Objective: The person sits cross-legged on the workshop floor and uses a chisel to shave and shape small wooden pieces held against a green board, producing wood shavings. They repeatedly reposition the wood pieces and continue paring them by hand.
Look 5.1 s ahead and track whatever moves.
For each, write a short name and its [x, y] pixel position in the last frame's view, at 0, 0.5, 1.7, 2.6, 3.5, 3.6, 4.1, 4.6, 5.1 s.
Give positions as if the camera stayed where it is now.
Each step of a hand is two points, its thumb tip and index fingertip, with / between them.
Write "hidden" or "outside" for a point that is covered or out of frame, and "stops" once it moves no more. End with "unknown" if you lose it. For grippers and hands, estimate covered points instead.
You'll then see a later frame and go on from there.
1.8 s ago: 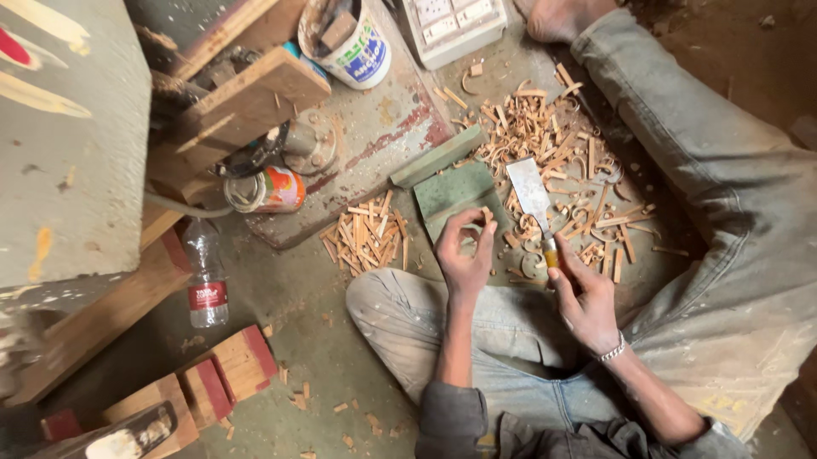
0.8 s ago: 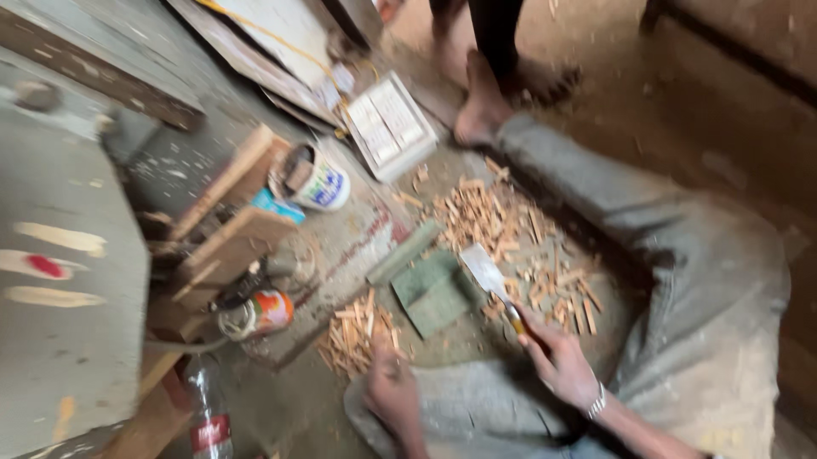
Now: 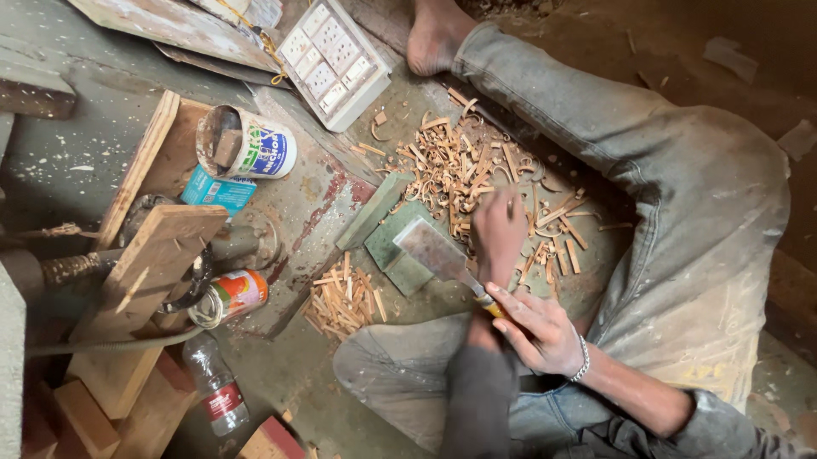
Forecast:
wide chisel with yellow handle: [472, 286] [484, 266] [521, 234] [523, 232] [477, 267] [470, 273] [457, 270] [454, 266] [441, 240]
small thin wood strip: hidden [493, 180] [399, 235] [407, 205] [391, 224] stops
left hand: [515, 196]/[512, 186] [505, 173]/[499, 159] [396, 247]/[383, 247] [413, 215]/[409, 216] [399, 231]/[399, 235] [408, 244]/[407, 241] [421, 249]/[415, 238] [425, 248]/[412, 233] [415, 229]/[401, 215]
right hand: [499, 322]/[492, 283] [511, 310]/[509, 272] [530, 278]/[537, 237] [530, 272]/[537, 231] [503, 299]/[490, 263] [496, 304]/[480, 269] [479, 298]/[464, 267] [472, 294]/[460, 265] [458, 264]/[457, 254]

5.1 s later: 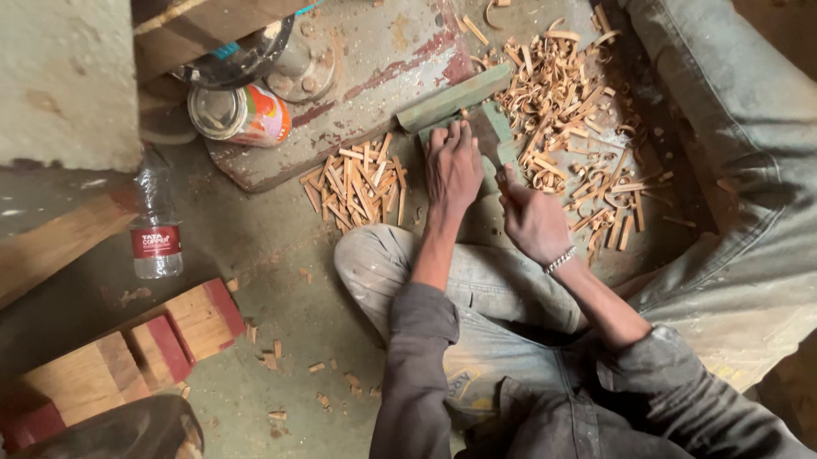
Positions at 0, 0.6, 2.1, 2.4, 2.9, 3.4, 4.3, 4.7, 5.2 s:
wide chisel with yellow handle: [498, 167] [555, 169] [486, 210] [488, 214] [489, 216] [505, 215] [550, 179] [514, 211] [519, 206]
small thin wood strip: hidden hidden hidden hidden [603, 114] [543, 143] [468, 133] [469, 122] [469, 122]
left hand: [476, 143]/[466, 121] [465, 128]/[455, 117] [548, 146]/[562, 131] [558, 140]/[562, 132] [566, 135]/[567, 125] [507, 138]/[504, 120] [449, 125]/[444, 123] [456, 150]/[453, 146] [482, 173]/[476, 157]
right hand: [505, 197]/[505, 188] [561, 206]/[566, 172] [510, 256]/[507, 240] [511, 261]/[508, 250] [513, 259]/[507, 249] [518, 245]/[518, 214] [551, 222]/[565, 187] [528, 248]/[526, 216] [532, 243]/[530, 206]

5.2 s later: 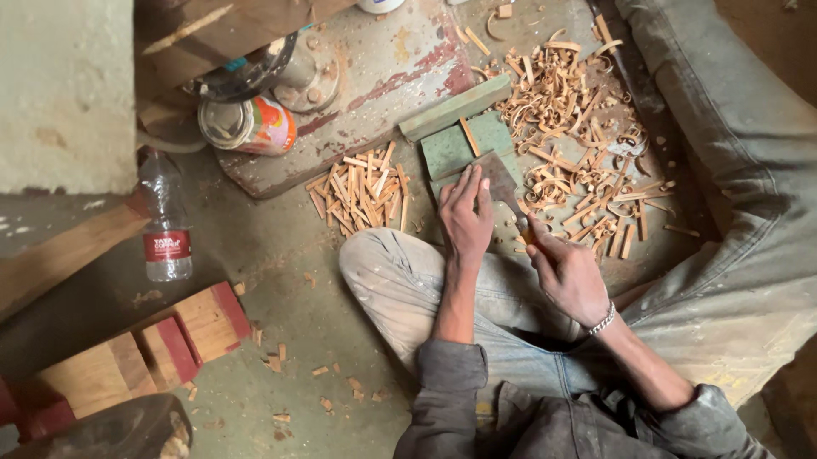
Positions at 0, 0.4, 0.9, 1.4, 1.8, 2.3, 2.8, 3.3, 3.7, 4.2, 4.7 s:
wide chisel with yellow handle: [518, 214] [518, 208] [516, 204] [490, 173] [530, 188] [516, 201] [483, 176] [577, 209] [567, 215] [562, 216] [550, 208]
small thin wood strip: [470, 136] [470, 136] [470, 136] [470, 136] [470, 136] [470, 136] [470, 136] [484, 146] [462, 149] [460, 152] [456, 144]
left hand: [483, 182]/[478, 165] [493, 181]/[477, 162] [494, 175]/[475, 153] [475, 140]/[458, 119] [457, 180]/[455, 157] [480, 194]/[480, 157] [456, 158]/[464, 125] [466, 142]/[473, 139] [458, 138]/[453, 130] [444, 147]/[446, 147] [462, 139]/[449, 143]
right hand: [531, 250]/[529, 214] [531, 242]/[529, 212] [526, 238]/[523, 210] [493, 199]/[491, 184] [539, 222]/[542, 189] [525, 231]/[521, 202] [486, 198]/[486, 182] [587, 235]/[583, 207] [579, 244]/[576, 215] [576, 246]/[572, 218] [561, 242]/[561, 209]

